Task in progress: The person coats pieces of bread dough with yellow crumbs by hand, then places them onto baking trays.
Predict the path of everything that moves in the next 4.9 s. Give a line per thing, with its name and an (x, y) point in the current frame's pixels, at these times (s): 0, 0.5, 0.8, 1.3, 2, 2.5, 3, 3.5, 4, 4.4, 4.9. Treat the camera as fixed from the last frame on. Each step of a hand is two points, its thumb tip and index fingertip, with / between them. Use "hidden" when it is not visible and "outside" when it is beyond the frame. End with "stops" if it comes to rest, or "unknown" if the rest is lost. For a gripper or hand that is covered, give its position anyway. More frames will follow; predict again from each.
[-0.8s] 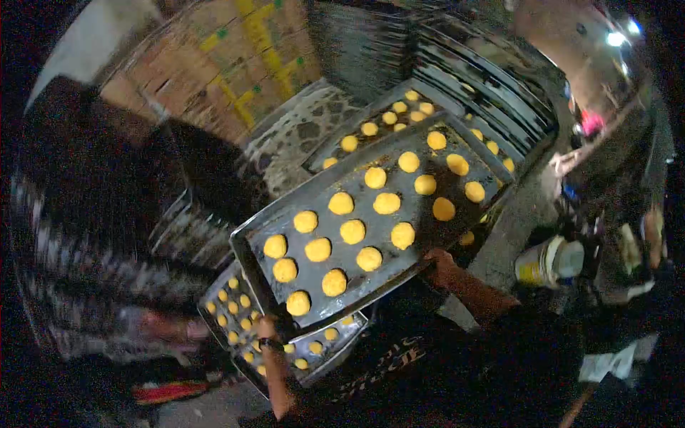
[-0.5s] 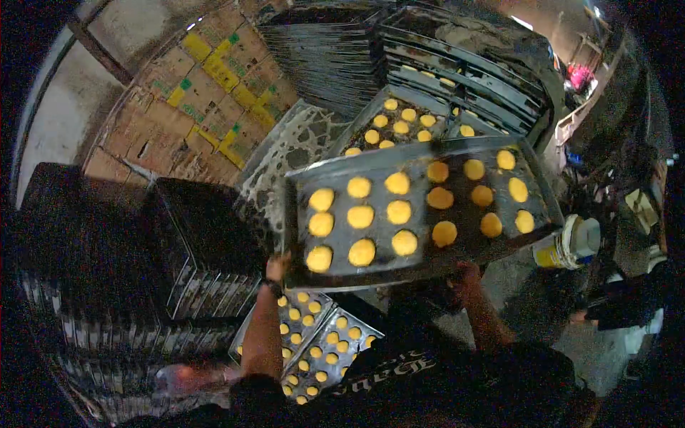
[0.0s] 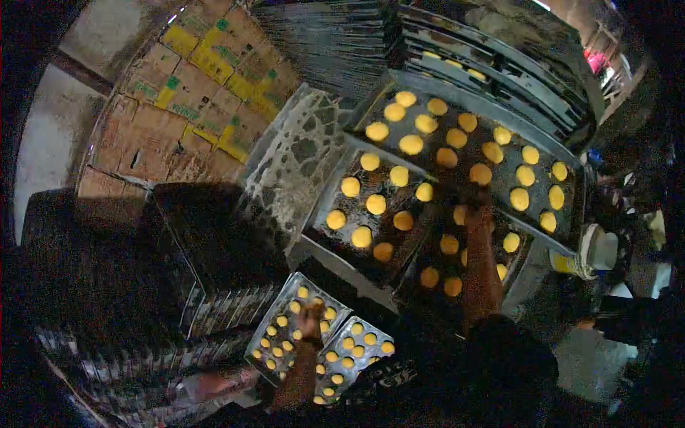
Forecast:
metal baking tray of yellow dough balls: (471, 158) (480, 157) (450, 162) stops
dark baking tray of yellow dough balls: (348, 358) (348, 358) (348, 358) (348, 358) (409, 357) (388, 330) (352, 282) (377, 238) (409, 250) (263, 256) (263, 256)
left hand: (313, 300)/(317, 306) (364, 386)/(367, 387) (416, 388)/(416, 386) (472, 374)/(472, 373) (440, 366)/(438, 356) (412, 357)/(410, 351) (343, 342)/(341, 337) (339, 293)/(334, 286) (386, 303)/(386, 299) (401, 312)/(403, 310) (388, 384)/(391, 380)
right hand: (482, 190)/(477, 187) (485, 184)/(485, 181) (469, 172)/(469, 165) (476, 251)/(473, 240) (462, 206)/(462, 206) (455, 211)/(456, 215) (475, 248)/(474, 250) (473, 288)/(472, 287) (510, 272)/(510, 270) (443, 207)/(438, 195) (418, 271)/(421, 262)

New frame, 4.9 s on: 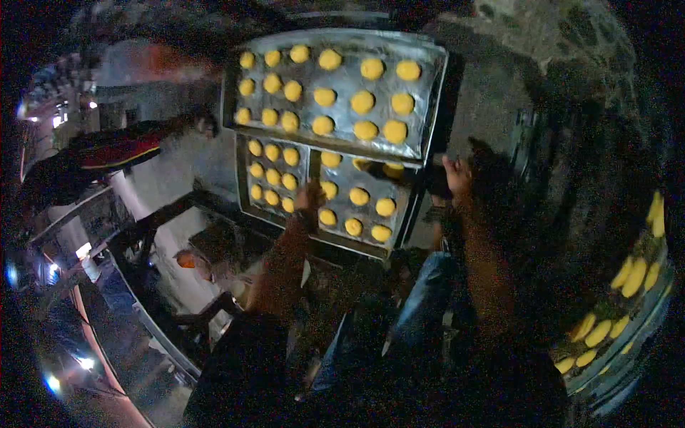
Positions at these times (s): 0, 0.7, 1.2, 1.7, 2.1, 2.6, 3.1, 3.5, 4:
worn baking tray of yellow dough balls: (330, 94) (343, 116) (363, 135) (351, 66) (372, 40) (418, 41) (394, 63) (423, 96) (465, 113)
left hand: (313, 183)/(319, 183) (326, 179)/(323, 176) (355, 208)/(357, 205) (316, 132)/(321, 127) (319, 84)/(320, 87) (369, 77)/(371, 81) (371, 118)/(378, 122) (424, 160)/(433, 165) (435, 192)/(442, 190)
right hand: (443, 161)/(451, 162) (472, 164)/(475, 163) (493, 194)/(495, 192) (459, 129)/(459, 131) (465, 117)/(467, 124) (480, 157)/(491, 149) (505, 137)/(508, 144) (548, 161)/(550, 167) (536, 159)/(541, 155)

